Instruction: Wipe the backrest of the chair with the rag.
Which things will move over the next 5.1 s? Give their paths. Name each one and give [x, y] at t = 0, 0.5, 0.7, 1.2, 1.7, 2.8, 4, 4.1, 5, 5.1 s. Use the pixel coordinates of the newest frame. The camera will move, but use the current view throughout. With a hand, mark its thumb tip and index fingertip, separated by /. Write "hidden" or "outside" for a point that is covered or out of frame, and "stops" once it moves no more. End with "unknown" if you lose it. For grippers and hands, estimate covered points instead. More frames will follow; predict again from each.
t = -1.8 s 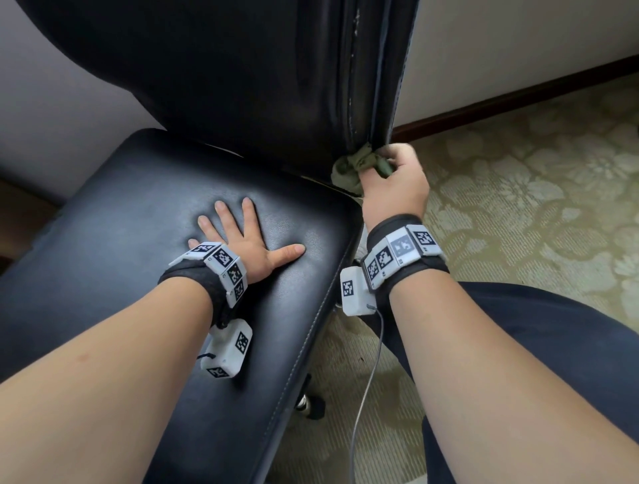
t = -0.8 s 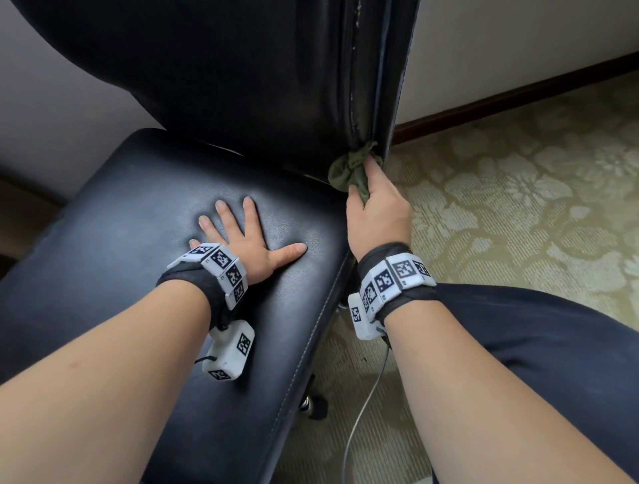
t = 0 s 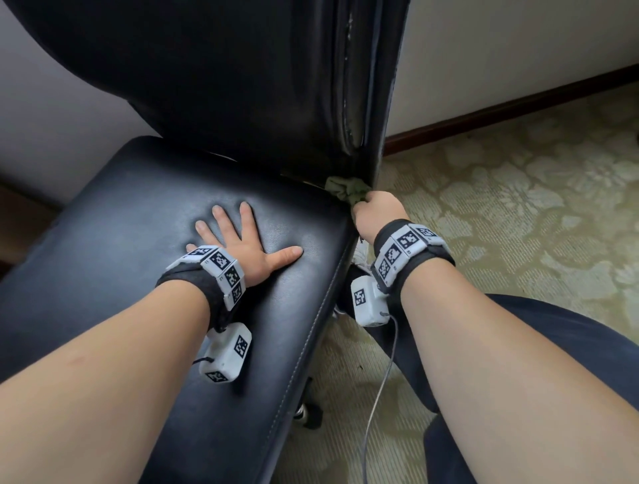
green rag: [347, 189] [346, 194] [364, 205] [347, 192] [371, 207] [441, 231] hidden hidden hidden hidden
left hand: [303, 246]/[243, 204] [302, 246]/[244, 204] [303, 245]/[244, 204] [302, 243]/[244, 204] [301, 249]/[245, 206] [261, 137]/[270, 141] unknown
right hand: [362, 207]/[358, 216] [367, 204]/[359, 213] [367, 224]/[368, 228] [341, 197]/[335, 207] [354, 211]/[353, 207] [441, 231]/[435, 243] unknown

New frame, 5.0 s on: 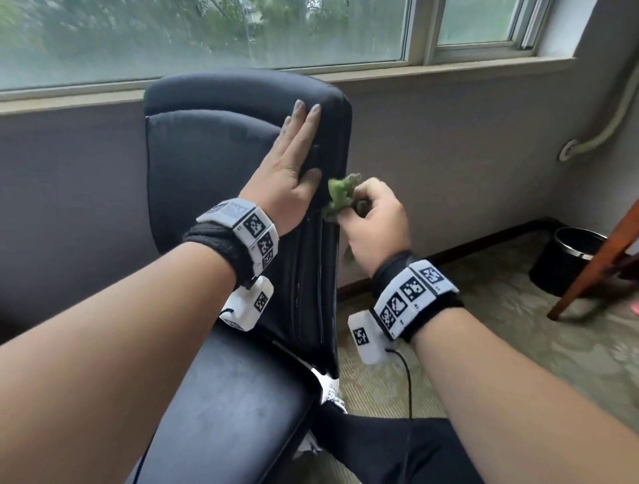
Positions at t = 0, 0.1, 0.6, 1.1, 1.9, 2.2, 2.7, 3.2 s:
green rag: [343, 197] [342, 170] [341, 243] [352, 213] [340, 291] [350, 274] [325, 295] [339, 309]
left hand: [310, 174]/[313, 110] [305, 180]/[310, 114] [296, 191]/[310, 119] [307, 195]/[302, 129] [314, 225]/[292, 173] [318, 237]/[291, 179] [311, 235]/[286, 194] [308, 241]/[281, 210]
right hand: [336, 205]/[347, 207] [335, 180]/[350, 185] [334, 252]/[337, 226] [341, 211]/[341, 202] [335, 302]/[341, 297] [346, 281]/[352, 266] [332, 286]/[337, 300] [331, 308]/[339, 298]

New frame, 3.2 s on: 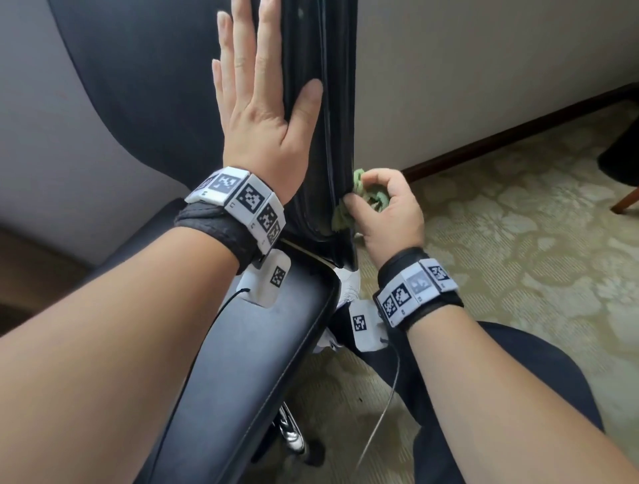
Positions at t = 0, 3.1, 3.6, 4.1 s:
green rag: [361, 199] [345, 269] [360, 161] [316, 66]
black leather office chair: [253, 228] [253, 228] [253, 228] [233, 215]
right hand: [351, 197]/[362, 183] [353, 254]/[348, 256] [369, 151]/[370, 128] outside

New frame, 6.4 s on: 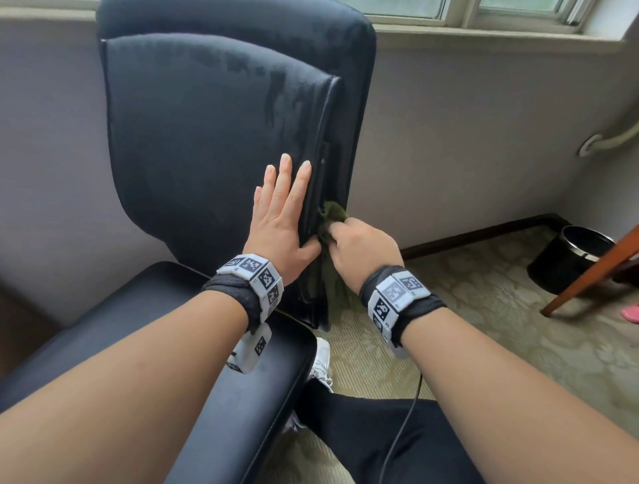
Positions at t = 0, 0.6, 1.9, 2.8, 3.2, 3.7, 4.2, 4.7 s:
green rag: [332, 225] [328, 222] [324, 250] [317, 272] [314, 293] [317, 327] [306, 312] [297, 319]
left hand: [316, 237]/[302, 166] [314, 237]/[302, 166] [303, 243]/[295, 190] [289, 254]/[294, 205] [287, 272]/[292, 214] [281, 275]/[290, 216] [277, 275]/[290, 223] [271, 278]/[291, 221]
right hand: [329, 239]/[329, 238] [332, 217]/[331, 219] [321, 259]/[324, 259] [320, 262]/[318, 262] [318, 287]/[320, 291] [318, 306]/[316, 312] [313, 277]/[309, 281] [303, 285]/[305, 282]

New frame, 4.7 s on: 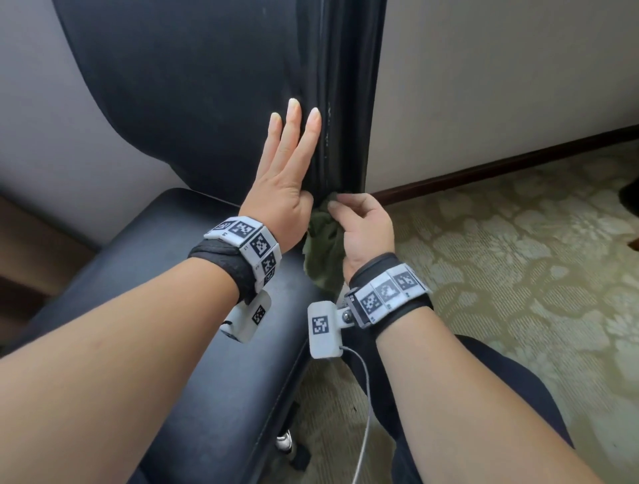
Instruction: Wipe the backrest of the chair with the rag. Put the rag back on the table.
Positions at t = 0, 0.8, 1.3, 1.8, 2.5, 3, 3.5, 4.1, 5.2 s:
green rag: [324, 247] [348, 251] [391, 244] [233, 306] [213, 303] [207, 305] [179, 259] outside outside
black leather office chair: [254, 214] [254, 214] [254, 214] [254, 214] [242, 217] [229, 211] [146, 181] outside outside
left hand: [289, 196]/[311, 115] [281, 203]/[311, 116] [284, 232]/[300, 196] [190, 340]/[209, 300] [104, 319]/[86, 314] [102, 334]/[56, 334] [71, 319]/[45, 335] outside outside
right hand: [331, 206]/[333, 202] [357, 238]/[358, 235] [427, 226]/[416, 227] [248, 257]/[238, 261] [212, 275]/[208, 271] [203, 278]/[216, 279] [171, 226]/[192, 242] outside outside

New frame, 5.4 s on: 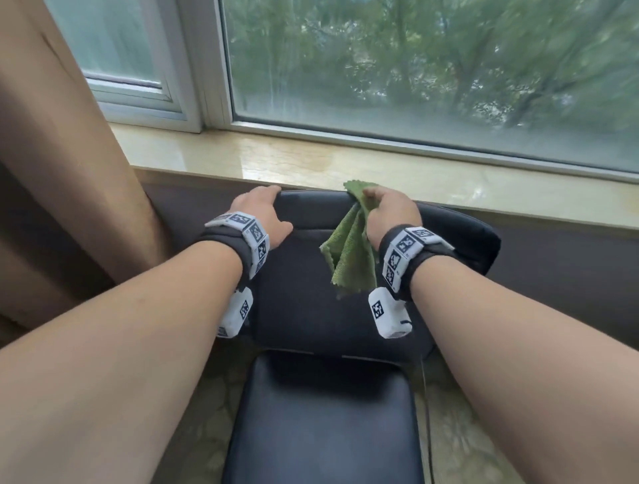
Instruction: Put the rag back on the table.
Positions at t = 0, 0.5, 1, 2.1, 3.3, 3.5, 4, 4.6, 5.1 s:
green rag: [351, 242] [309, 257] [351, 305] [412, 408] outside outside outside outside outside
black leather office chair: [337, 351] [314, 370] [272, 435] outside outside hidden hidden hidden hidden
left hand: [288, 221]/[276, 190] [236, 252]/[214, 232] [194, 284]/[183, 266] [117, 424]/[105, 395] outside outside outside outside outside
right hand: [379, 212]/[361, 188] [331, 224]/[310, 199] [375, 264]/[347, 259] [435, 341]/[411, 350] outside outside outside outside outside

